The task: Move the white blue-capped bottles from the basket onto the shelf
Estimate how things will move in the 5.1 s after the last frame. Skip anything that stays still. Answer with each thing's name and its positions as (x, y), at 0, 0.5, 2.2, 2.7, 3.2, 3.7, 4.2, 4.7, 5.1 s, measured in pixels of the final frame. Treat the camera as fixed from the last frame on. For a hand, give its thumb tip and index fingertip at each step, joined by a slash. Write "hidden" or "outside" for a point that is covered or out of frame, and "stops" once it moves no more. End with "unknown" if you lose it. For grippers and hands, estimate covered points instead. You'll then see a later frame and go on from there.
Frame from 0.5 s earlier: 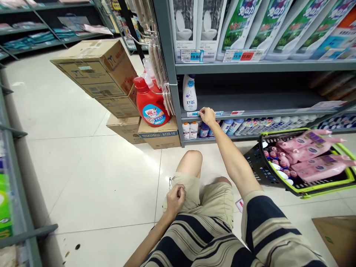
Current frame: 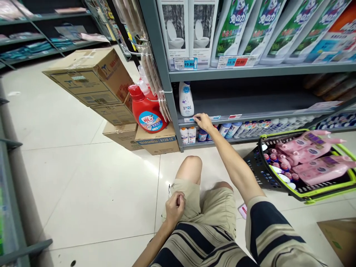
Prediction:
white bottle with blue cap: hidden hidden hidden (272, 162) (330, 151) outside (355, 141) outside (348, 135)
right hand: (195, 118)/(193, 117) (195, 117)/(194, 118) (269, 167)/(268, 169) (269, 163)/(268, 161) unknown

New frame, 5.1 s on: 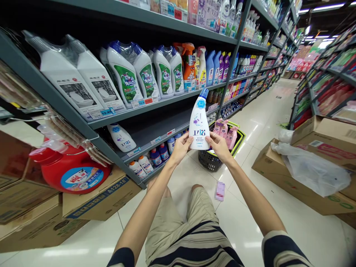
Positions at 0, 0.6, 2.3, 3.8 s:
white bottle with blue cap: (199, 123) (188, 120) (142, 130) (138, 130)
left hand: (194, 137)/(196, 131) (184, 133)/(186, 129) (143, 136)/(142, 135) (146, 141)/(140, 135)
right hand: (206, 138)/(202, 131) (195, 133)/(190, 129) (146, 135)/(146, 131) (141, 132)/(141, 128)

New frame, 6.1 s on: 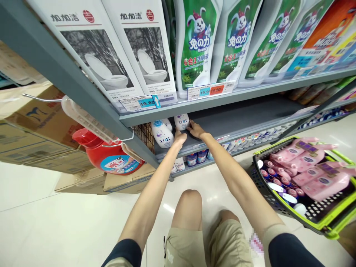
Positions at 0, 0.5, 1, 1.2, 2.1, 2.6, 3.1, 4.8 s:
left hand: (187, 136)/(177, 126) (189, 135)/(177, 126) (189, 135)/(179, 126) (185, 157)/(185, 150) outside outside outside unknown
right hand: (187, 128)/(187, 122) (186, 128)/(188, 121) (187, 131)/(189, 121) (194, 135)/(191, 133) (180, 149)/(181, 149) (180, 149)/(181, 150) (180, 149)/(181, 150) (287, 199)/(281, 196)

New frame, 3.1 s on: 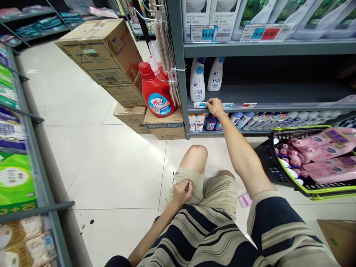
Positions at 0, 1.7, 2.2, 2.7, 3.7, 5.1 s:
white bottle with blue cap: hidden (281, 158) (281, 156) outside (313, 127) (253, 114)
right hand: (206, 103)/(206, 105) (287, 170)/(281, 168) (278, 162)/(277, 163) outside (321, 164)/(309, 144) (250, 133)/(252, 120)

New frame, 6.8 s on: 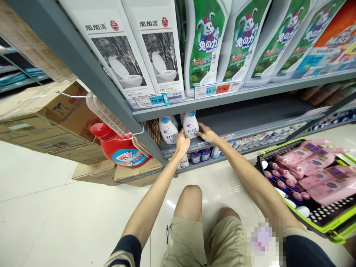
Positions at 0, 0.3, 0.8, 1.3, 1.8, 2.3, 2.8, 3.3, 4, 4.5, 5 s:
left hand: (191, 135)/(190, 128) (190, 140)/(191, 137) (188, 141)/(190, 138) (187, 141)/(190, 139) (186, 141)/(189, 138) (186, 142)/(189, 137) (182, 142)/(184, 136) (186, 257)/outside outside outside outside
right hand: (194, 133)/(193, 123) (194, 135)/(194, 127) (194, 136)/(193, 128) (195, 136)/(194, 128) (196, 136)/(193, 128) (193, 138)/(194, 127) (197, 135)/(201, 126) (181, 149)/(181, 147) (183, 146)/(187, 146) (184, 147)/(185, 148) (185, 146)/(188, 146)

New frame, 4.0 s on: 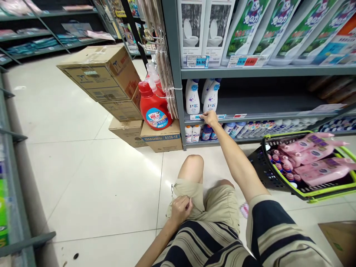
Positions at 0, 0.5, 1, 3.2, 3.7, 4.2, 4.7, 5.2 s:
white bottle with blue cap: hidden hidden hidden hidden hidden hidden (340, 130) (314, 131)
right hand: (200, 116)/(203, 117) (202, 116)/(202, 118) (202, 116)/(203, 117) (268, 163)/(266, 165) unknown

